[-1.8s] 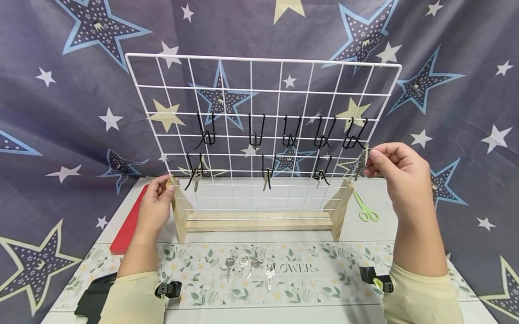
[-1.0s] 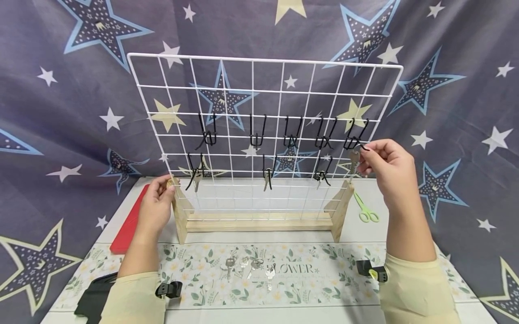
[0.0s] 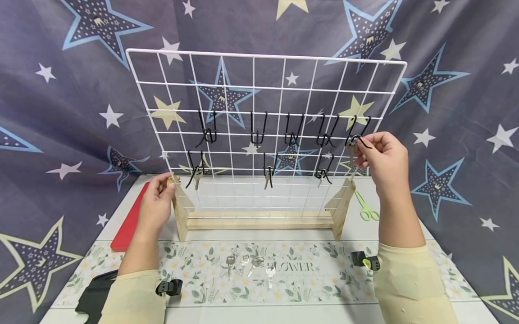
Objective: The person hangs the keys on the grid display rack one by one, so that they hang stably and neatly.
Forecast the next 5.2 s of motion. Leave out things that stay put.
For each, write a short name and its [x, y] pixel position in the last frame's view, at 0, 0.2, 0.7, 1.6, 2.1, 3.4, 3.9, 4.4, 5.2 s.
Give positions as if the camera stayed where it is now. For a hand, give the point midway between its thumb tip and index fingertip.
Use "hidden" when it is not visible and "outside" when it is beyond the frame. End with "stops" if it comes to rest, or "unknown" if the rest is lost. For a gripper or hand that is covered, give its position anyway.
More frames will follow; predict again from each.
silver key with ring: [271, 272] [271, 272] [271, 272] [271, 272] [271, 272] [269, 273] [271, 272] [275, 267] [277, 246]
right hand: [354, 142] [354, 142] [361, 150] [295, 215] [271, 239] [260, 263] [268, 265] [275, 257] [274, 237]

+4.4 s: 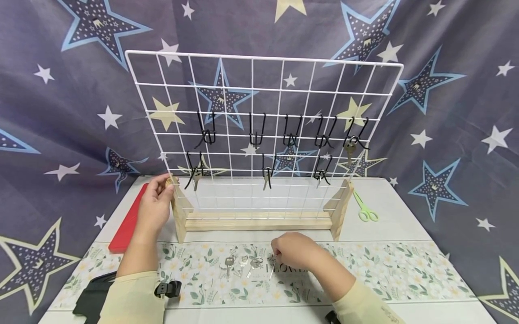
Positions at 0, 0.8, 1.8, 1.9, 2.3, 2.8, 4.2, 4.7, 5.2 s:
silver key with ring: [273, 268] [275, 246] [299, 218] [303, 214] [315, 201] [326, 187] [329, 163] [327, 161] [325, 155]
right hand: [274, 257] [273, 238] [297, 208] [301, 204] [314, 191] [327, 177] [331, 153] [326, 154] [323, 152]

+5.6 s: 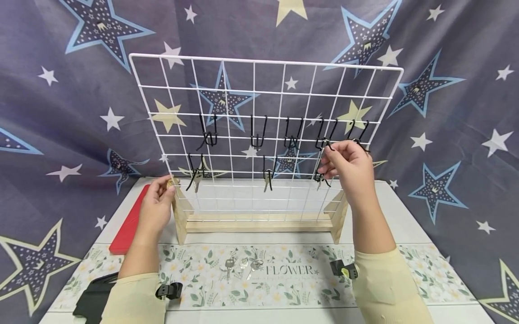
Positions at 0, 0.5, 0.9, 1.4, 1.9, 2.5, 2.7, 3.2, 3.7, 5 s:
silver key with ring: [255, 266] [255, 266] [255, 266] [255, 266] [255, 266] [255, 266] [255, 266] [255, 266] [255, 265] [261, 238]
right hand: [321, 151] [319, 148] [320, 152] [320, 170] [279, 214] [258, 242] [255, 247] [252, 256] [255, 259] [258, 230]

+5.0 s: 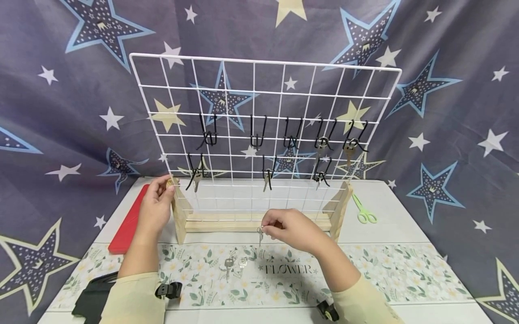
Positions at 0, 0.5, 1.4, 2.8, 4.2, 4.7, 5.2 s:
silver key with ring: [261, 237] [268, 223] [290, 189] [292, 168] [289, 153] stops
right hand: [258, 229] [267, 214] [295, 181] [295, 155] [288, 145] [287, 146] [286, 160]

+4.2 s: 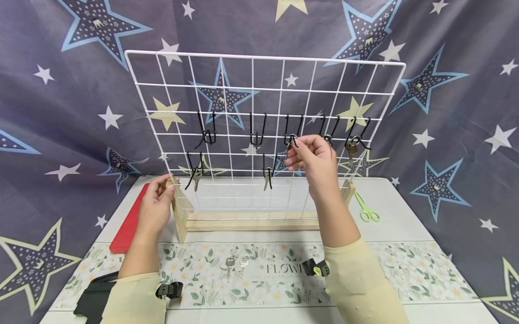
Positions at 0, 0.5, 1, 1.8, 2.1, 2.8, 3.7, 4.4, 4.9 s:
right hand: [289, 143] [288, 145] [286, 158] [253, 219] [243, 233] [236, 246] [236, 255] [238, 256] [243, 251]

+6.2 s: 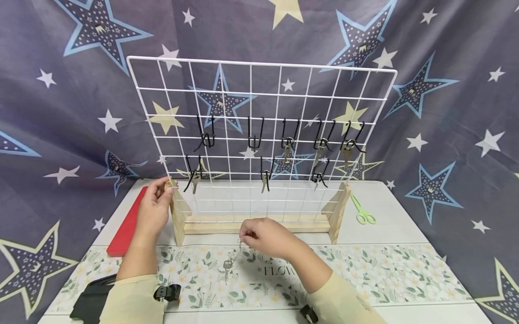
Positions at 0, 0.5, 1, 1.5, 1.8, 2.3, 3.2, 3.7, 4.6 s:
silver key with ring: [240, 246] [236, 238] [241, 225] [248, 203] [254, 188] [252, 170] [253, 161] [255, 158] [256, 153]
right hand: [237, 238] [235, 230] [240, 217] [250, 193] [256, 178] [257, 160] [253, 153] [254, 148] [254, 141]

